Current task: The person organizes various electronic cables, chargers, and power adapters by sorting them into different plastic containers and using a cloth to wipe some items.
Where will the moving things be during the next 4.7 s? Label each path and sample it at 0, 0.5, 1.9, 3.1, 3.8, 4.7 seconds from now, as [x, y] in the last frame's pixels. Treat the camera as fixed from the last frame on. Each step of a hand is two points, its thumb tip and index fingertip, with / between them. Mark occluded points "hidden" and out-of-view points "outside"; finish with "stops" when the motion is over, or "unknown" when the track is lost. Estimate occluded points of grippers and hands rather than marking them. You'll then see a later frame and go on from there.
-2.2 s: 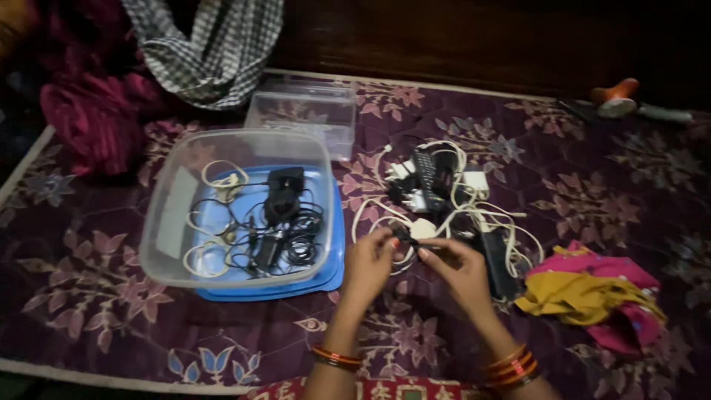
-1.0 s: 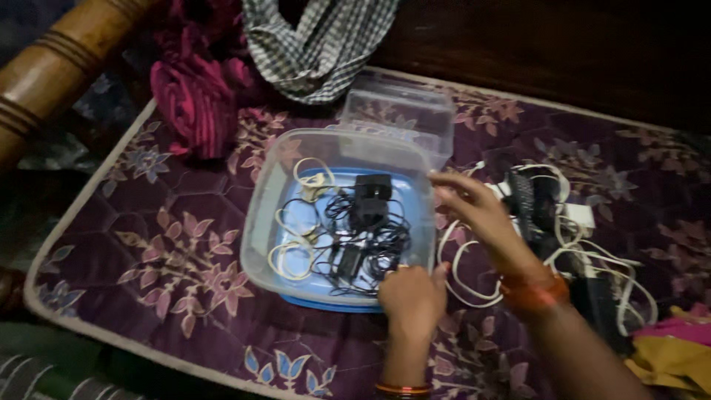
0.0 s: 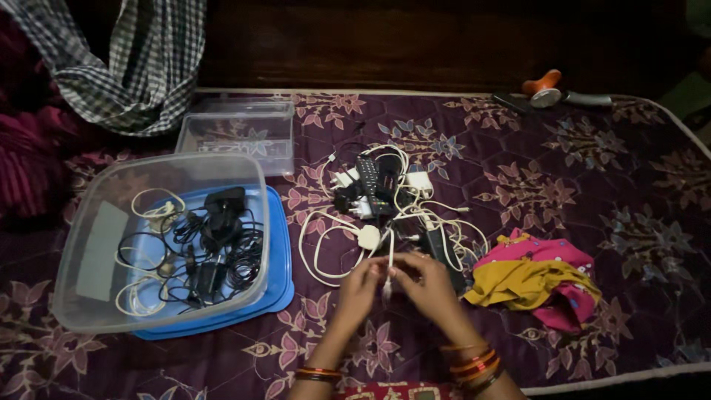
black rectangular power adapter: [443, 258] [440, 254] [377, 278] [410, 296] [395, 293] [338, 269]
white power cord with plug: [390, 258] [381, 242] hidden hidden hidden [492, 231]
left hand: [378, 268]/[384, 261] [369, 257]/[379, 261] [388, 282]/[389, 264] [420, 293]/[415, 297] [394, 273]/[399, 282] [328, 255]/[356, 247]
right hand: [393, 272]/[394, 259] [424, 255]/[440, 237] [413, 258]/[409, 251] [433, 237]/[426, 246] [435, 241]/[412, 241] [583, 258]/[567, 252]

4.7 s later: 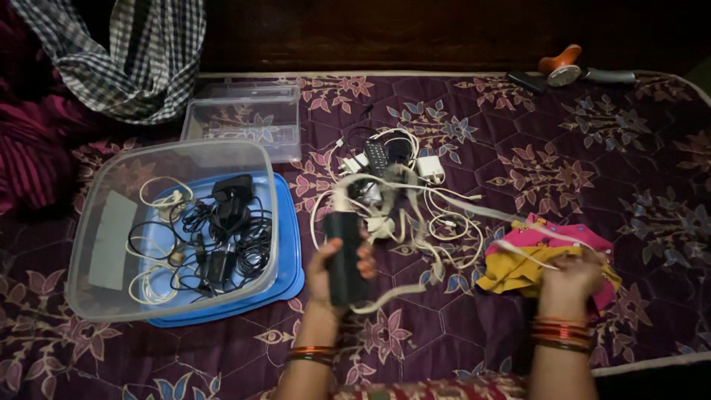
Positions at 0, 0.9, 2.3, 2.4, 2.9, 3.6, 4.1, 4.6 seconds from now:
black rectangular power adapter: [344, 259] [382, 287] [347, 235] stops
white power cord with plug: [500, 220] hidden [406, 220] [407, 221] [387, 257] [358, 222] [368, 222] [374, 244]
pink and yellow cloth: [547, 262] [547, 262] [521, 218] [497, 217] [443, 244] [425, 242] [438, 243] [448, 238]
left hand: [334, 244]/[362, 236] [382, 316]/[383, 259] [362, 235]/[365, 220] [361, 234]/[361, 219] [384, 261]/[378, 231] [374, 243]/[364, 218] [312, 225]/[323, 223] [356, 235]/[347, 210]
right hand: [594, 247]/[577, 241] [420, 239]/[416, 210] [529, 224]/[533, 208] [507, 224]/[492, 207] [450, 233]/[435, 222] [419, 257]/[432, 236] [463, 228]/[450, 211] [447, 239]/[454, 219]

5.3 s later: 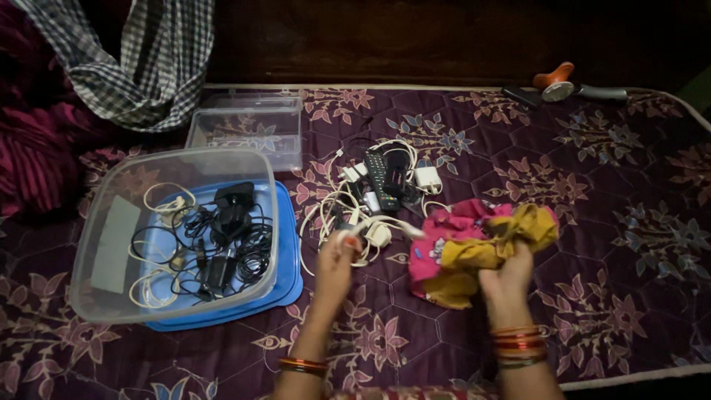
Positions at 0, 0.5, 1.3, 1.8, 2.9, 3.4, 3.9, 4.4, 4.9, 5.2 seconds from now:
white power cord with plug: [375, 221] [333, 234] [360, 240] [371, 247] [357, 251] [368, 239] [389, 258] [390, 221] [360, 240] [415, 259]
pink and yellow cloth: [478, 247] [406, 269] [436, 254] [485, 242] [435, 258] [411, 256] [432, 252] [445, 247] [413, 262] [460, 244]
left hand: [353, 241]/[357, 238] [318, 238]/[326, 242] [358, 243]/[370, 246] [377, 251]/[382, 244] [344, 234]/[355, 228] [374, 251]/[374, 244] [382, 263]/[375, 256] [371, 253]/[372, 245] [373, 262]/[371, 251] [382, 268]/[375, 275]
right hand: [512, 231]/[499, 216] [374, 293]/[372, 259] [451, 245]/[446, 230] [511, 223]/[513, 213] [426, 270]/[423, 254] [415, 270]/[407, 245] [441, 245]/[429, 234] [455, 248]/[455, 230] [412, 266]/[410, 245] [488, 237]/[478, 219]

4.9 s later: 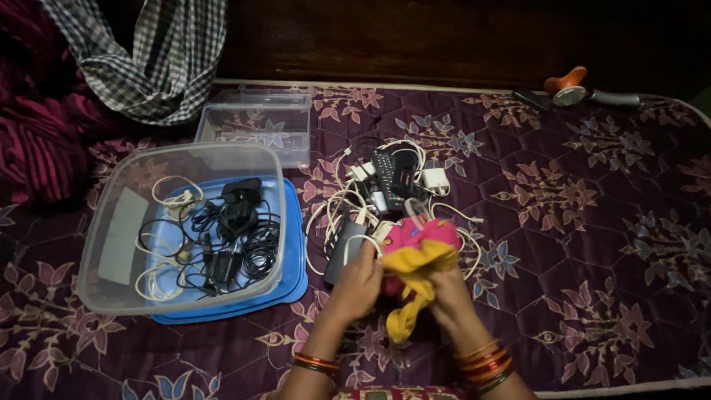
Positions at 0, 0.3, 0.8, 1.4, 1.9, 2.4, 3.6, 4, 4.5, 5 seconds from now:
white power cord with plug: [367, 239] [422, 260] [388, 226] [389, 207] [404, 254] [409, 268] [422, 247] [422, 246] [408, 217] [378, 229]
pink and yellow cloth: [419, 263] [466, 247] [479, 247] [475, 244] [414, 271] [420, 262] [474, 253] [476, 252] [484, 251] [421, 271]
left hand: [380, 261]/[377, 250] [388, 268]/[381, 274] [315, 233]/[325, 243] [376, 250]/[372, 241] [401, 265]/[406, 272] [398, 284]/[399, 282] [372, 245]/[370, 264] [369, 243]/[364, 266] [333, 232]/[341, 247] [355, 236]/[360, 221]
right hand: [418, 267]/[416, 245] [495, 241]/[486, 223] [513, 231]/[499, 220] [484, 239]/[487, 222] [414, 271]/[399, 271] [428, 256]/[416, 248] [513, 233]/[498, 222] [530, 236]/[515, 221] [547, 236]/[527, 218] [432, 255]/[417, 245]

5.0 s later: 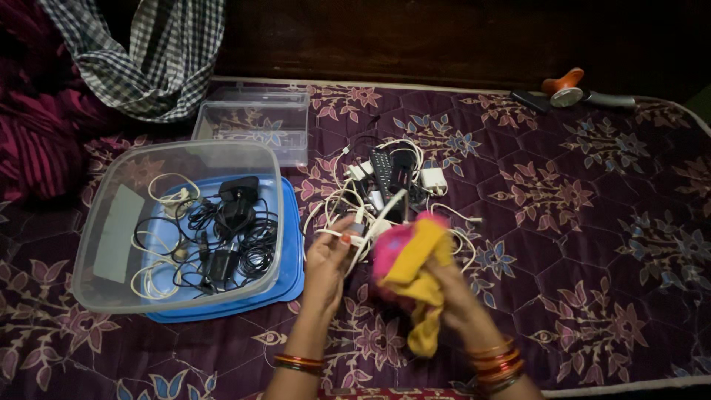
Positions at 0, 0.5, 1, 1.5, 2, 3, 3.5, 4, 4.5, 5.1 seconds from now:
white power cord with plug: [372, 228] [359, 223] [398, 252] [388, 279] [392, 242] [399, 259] [415, 275] [398, 273] [394, 284] [398, 265]
pink and yellow cloth: [416, 270] [421, 271] [404, 274] [472, 251] [406, 273] [413, 261] [413, 255] stops
left hand: [349, 235]/[354, 220] [334, 229]/[337, 221] [395, 276]/[399, 295] [367, 299]/[363, 306] [377, 279]/[384, 264] [383, 257]/[387, 253] [404, 279]/[405, 282] [405, 295]/[390, 273] [403, 295]/[390, 265] [403, 286]/[391, 264]
right hand: [426, 254]/[411, 244] [451, 240]/[436, 235] [403, 266]/[392, 267] [521, 237]/[518, 221] [386, 269]/[382, 265] [398, 266]/[389, 260] [414, 253]/[408, 253] [407, 257]/[402, 256] [412, 255]/[406, 251] [405, 259]/[401, 255]

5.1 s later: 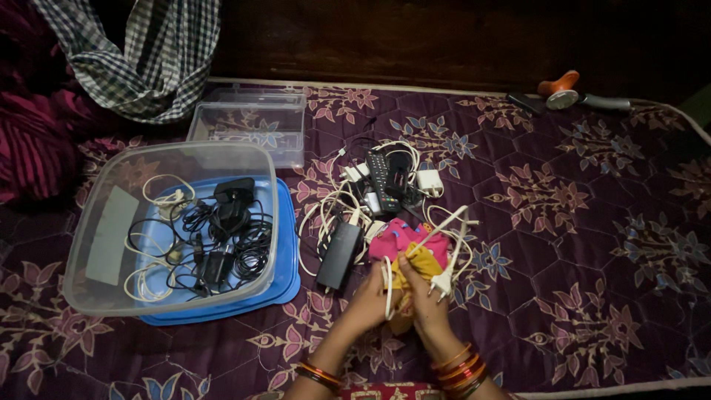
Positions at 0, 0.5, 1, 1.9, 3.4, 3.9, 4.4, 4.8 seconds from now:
white power cord with plug: [396, 269] [400, 255] [357, 266] [360, 272] [381, 274] [386, 257] [384, 272] [376, 247]
pink and yellow cloth: [410, 258] [464, 255] [457, 261] [414, 265] [443, 252] [475, 250] stops
left hand: [401, 290]/[389, 268] [343, 275]/[340, 259] [356, 258]/[352, 248] [367, 249]/[368, 248] [376, 257]/[373, 251] [380, 260]/[372, 239] [359, 247]/[366, 249] [386, 261]/[396, 249]
right hand: [403, 263]/[399, 259] [495, 234]/[488, 227] [496, 234]/[478, 233] [398, 266]/[401, 254] [451, 240]/[458, 225] [392, 274]/[401, 243] [430, 249]/[462, 225] [395, 264]/[394, 247]

